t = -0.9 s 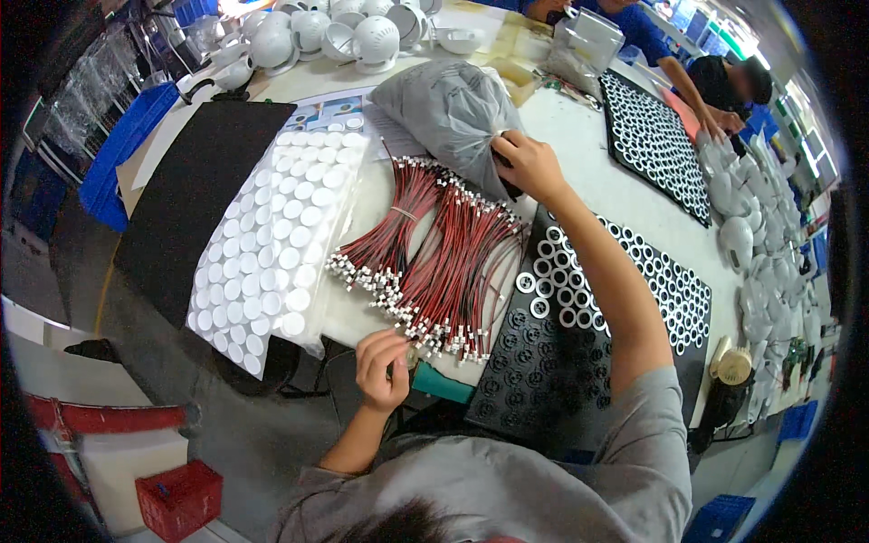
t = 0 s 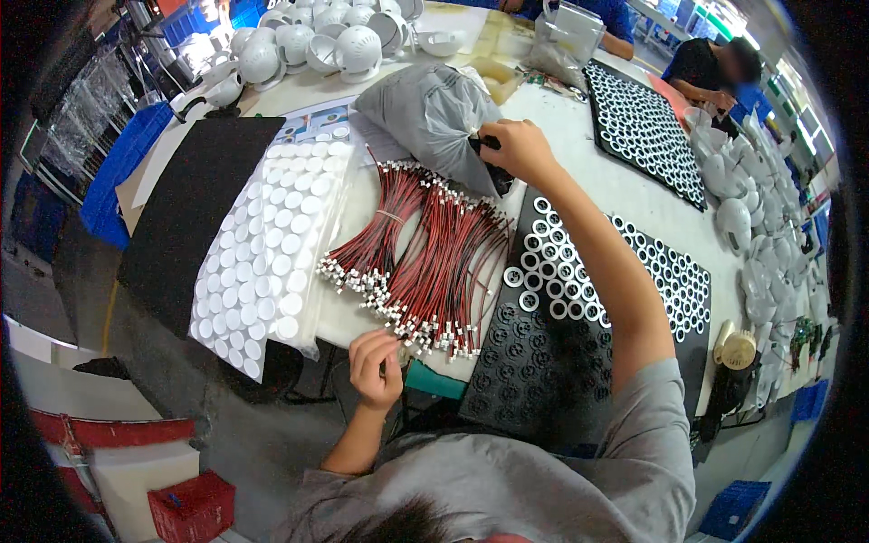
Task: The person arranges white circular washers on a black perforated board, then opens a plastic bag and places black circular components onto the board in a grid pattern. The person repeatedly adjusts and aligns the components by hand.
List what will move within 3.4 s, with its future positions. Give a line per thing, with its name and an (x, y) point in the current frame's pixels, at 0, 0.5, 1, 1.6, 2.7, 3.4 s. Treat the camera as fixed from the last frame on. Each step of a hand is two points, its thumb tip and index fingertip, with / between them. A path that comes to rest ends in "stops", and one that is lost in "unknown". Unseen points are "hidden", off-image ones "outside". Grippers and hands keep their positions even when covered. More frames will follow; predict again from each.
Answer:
handful of black circular components: (490, 143) (505, 131) (635, 231) (672, 380) (672, 395) (672, 393)
left hand: (392, 349)/(393, 342) (390, 347)/(393, 341) (381, 341)/(385, 335) (440, 364)/(446, 344) (661, 370)/(669, 362) (649, 404)/(659, 401)
right hand: (482, 152)/(483, 137) (492, 139)/(498, 129) (627, 225)/(627, 222) (682, 367)/(687, 363) (670, 413)/(684, 405) (673, 402)/(680, 394)

